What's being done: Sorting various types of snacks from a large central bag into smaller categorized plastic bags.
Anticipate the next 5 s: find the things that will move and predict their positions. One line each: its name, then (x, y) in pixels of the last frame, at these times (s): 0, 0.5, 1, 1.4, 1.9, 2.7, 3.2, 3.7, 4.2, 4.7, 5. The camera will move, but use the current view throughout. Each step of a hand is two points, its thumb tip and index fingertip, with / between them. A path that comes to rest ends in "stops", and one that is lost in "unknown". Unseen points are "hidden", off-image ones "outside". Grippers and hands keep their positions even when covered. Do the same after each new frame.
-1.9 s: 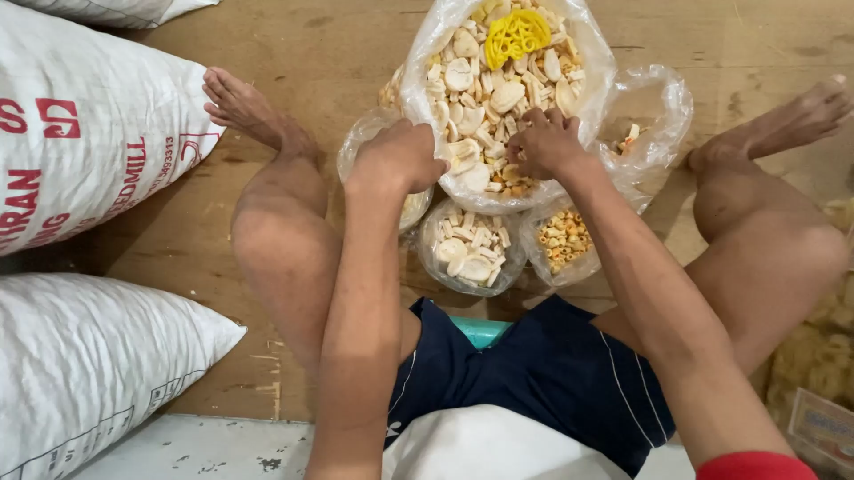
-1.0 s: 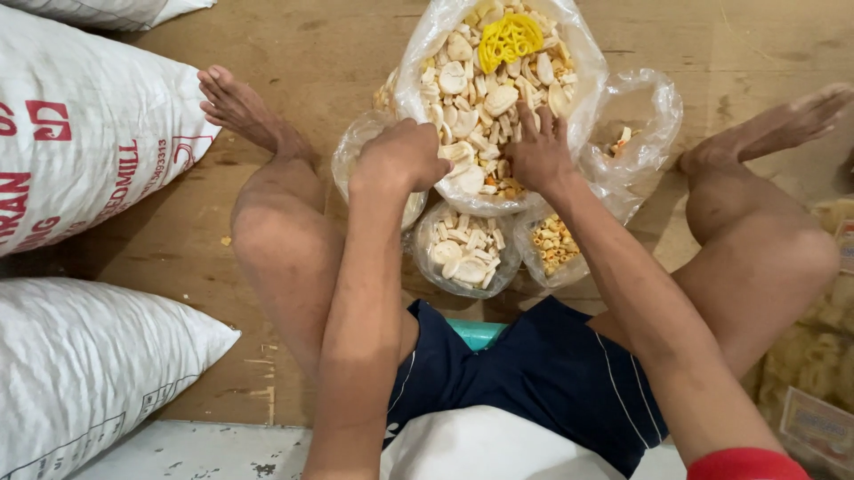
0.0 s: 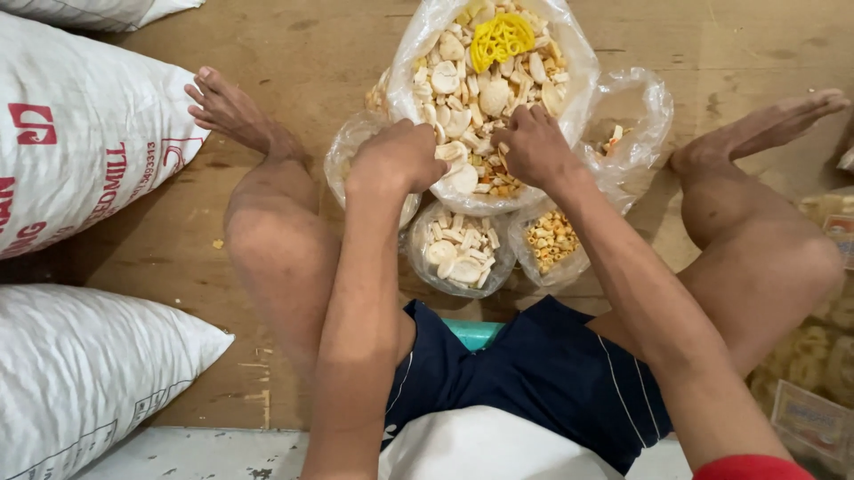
orange and pink snack pieces: hidden hidden hidden (508, 140) (493, 125) (475, 118) (493, 128) (516, 119) (499, 106) (477, 104) (478, 106)
left hand: (449, 178)/(428, 157) (438, 168)/(422, 179) (450, 174)/(433, 152) (503, 169)/(500, 141) (485, 142)/(487, 134) (473, 128)/(472, 123) (476, 133)/(482, 125) (500, 123)/(511, 113) (501, 117)/(495, 108) (488, 114)/(476, 110) (484, 119)/(476, 110)
right hand: (509, 156)/(498, 149) (530, 119)/(515, 114) (515, 163)/(522, 163) (520, 149)/(524, 140) (522, 161)/(522, 146) (503, 180)/(516, 172) (504, 151)/(512, 136) (517, 132)/(522, 114) (511, 141)/(511, 108) (507, 165)/(511, 161) (520, 155)/(520, 143)

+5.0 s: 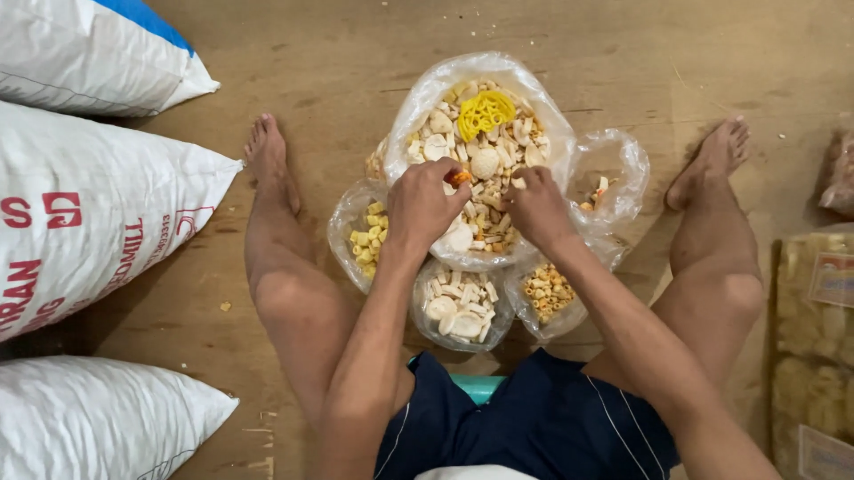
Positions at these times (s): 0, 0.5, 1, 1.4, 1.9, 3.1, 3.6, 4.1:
orange and pink snack pieces: (460, 176) (471, 172) (489, 174) (502, 173) (503, 179) (514, 179) (505, 179) (496, 179)
left hand: (467, 187)/(459, 179) (472, 179)/(476, 161) (488, 185)/(485, 150) (501, 195)/(500, 167) (508, 197)/(503, 174) (502, 183)/(503, 170) (516, 198)/(497, 155) (508, 189)/(492, 161)
right hand: (506, 211)/(505, 201) (507, 205)/(508, 194) (517, 190)/(521, 179) (513, 182)/(515, 175) (507, 193)/(509, 164) (523, 186)/(513, 167) (504, 197)/(509, 170) (499, 193)/(505, 171)

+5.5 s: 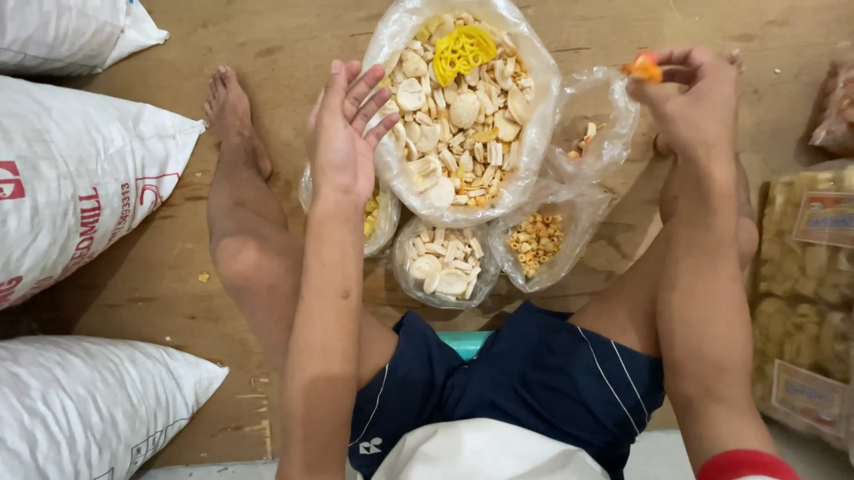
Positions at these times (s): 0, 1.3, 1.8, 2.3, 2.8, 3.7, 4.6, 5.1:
orange and pink snack pieces: (645, 68) (568, 129) stops
left hand: (340, 67)/(362, 65) (367, 76)/(384, 76) (383, 78)/(398, 78) (382, 81)/(397, 80) (381, 79)/(397, 79) (471, 149)/(462, 137) (470, 161)/(463, 141) (474, 160)/(463, 144)
right hand: (631, 87)/(647, 65) (622, 155)/(651, 121) (528, 138)/(517, 119) (499, 158)/(503, 151) (492, 155)/(498, 153) (479, 175)/(471, 136) (488, 160)/(481, 125) (482, 158)/(478, 133)

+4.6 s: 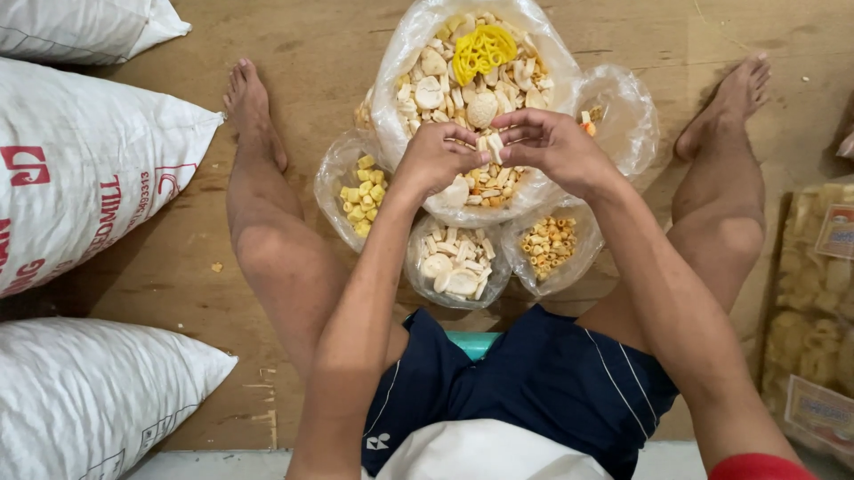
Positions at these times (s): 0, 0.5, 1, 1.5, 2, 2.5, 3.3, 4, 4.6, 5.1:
white stick crackers: (490, 147) (489, 143) (493, 156) hidden hidden hidden (399, 133) hidden hidden hidden
left hand: (485, 159)/(479, 140) (489, 159)/(479, 142) (488, 138)/(475, 132) (457, 116)/(433, 105) (457, 122)/(437, 107) (429, 130)/(403, 107) (418, 145)/(394, 121) (457, 249)/(448, 249) (434, 258)/(419, 263) (432, 252)/(422, 244)
right hand: (504, 159)/(498, 123) (498, 157)/(495, 132) (498, 164)/(494, 154) (516, 178)/(516, 154) (491, 167)/(481, 152) (464, 171)/(471, 158) (473, 174)/(470, 161) (474, 293)/(485, 265) (498, 252)/(492, 267) (496, 254)/(490, 253)

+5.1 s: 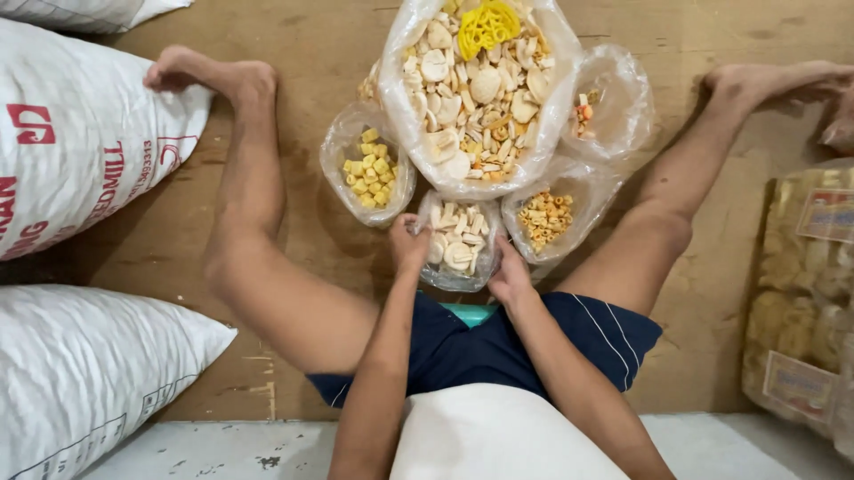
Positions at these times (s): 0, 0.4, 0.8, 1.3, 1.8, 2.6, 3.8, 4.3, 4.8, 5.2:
small plastic bag of white crackers: (459, 240) (461, 241) (462, 240) (459, 240) (462, 241) (463, 239) (478, 246) (473, 250) stops
round white cracker: (454, 165) (454, 165) (454, 165) (454, 165) (454, 165) (454, 165) (454, 165) (463, 163) (542, 168) (504, 215)
left hand: (430, 228)/(421, 220) (417, 229)/(416, 217) (453, 234)/(446, 220) (432, 248)/(420, 203) (437, 249)/(425, 201) (432, 246)/(414, 211) (476, 212)/(459, 166) (467, 207)/(450, 175) (463, 210)/(455, 183) (456, 209)/(454, 182)
right hand: (493, 231)/(487, 231) (495, 246)/(509, 238) (490, 248)/(483, 219) (484, 255)/(489, 210) (484, 255)/(497, 207) (497, 257)/(501, 213) (473, 181)/(472, 167) (467, 173)/(479, 167) (551, 166)/(560, 160) (515, 205)/(515, 193)

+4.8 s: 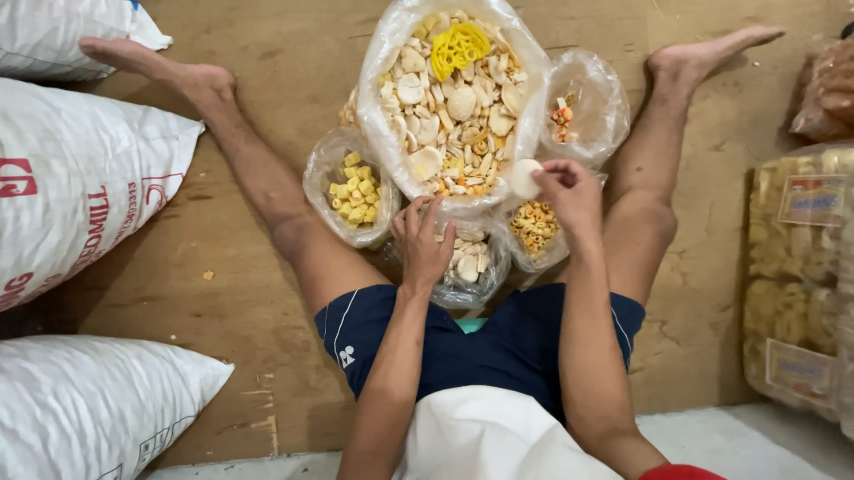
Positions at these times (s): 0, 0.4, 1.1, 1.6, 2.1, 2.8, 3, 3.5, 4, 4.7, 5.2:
round white cracker: (524, 177) (492, 226) (451, 260) stops
curved oval white cracker: (424, 163) (424, 163) (438, 166) (469, 154) (464, 234) (471, 243) (471, 243) hidden hidden hidden hidden
broad cream cracker: (427, 131) (427, 131) (427, 131) (427, 131) (427, 131) (427, 131) (430, 130) (462, 233) (469, 243) stops
left hand: (452, 224)/(441, 198) (445, 223)/(440, 197) (427, 236)/(437, 200) (433, 231)/(439, 199) (428, 232)/(439, 198) (431, 232)/(440, 200) (430, 231)/(441, 198) (428, 237)/(439, 197) (427, 237)/(437, 194) (436, 239)/(442, 198) (437, 240)/(440, 198)
right hand: (533, 174)/(542, 167) (502, 215)/(502, 203) (449, 178)/(446, 158) (480, 195)/(478, 163) (490, 236)/(477, 231) (466, 181)/(456, 158) (446, 169)/(425, 141) (489, 230)/(473, 229) (476, 242)/(465, 225) (435, 141)/(449, 118) (448, 146)/(452, 129)

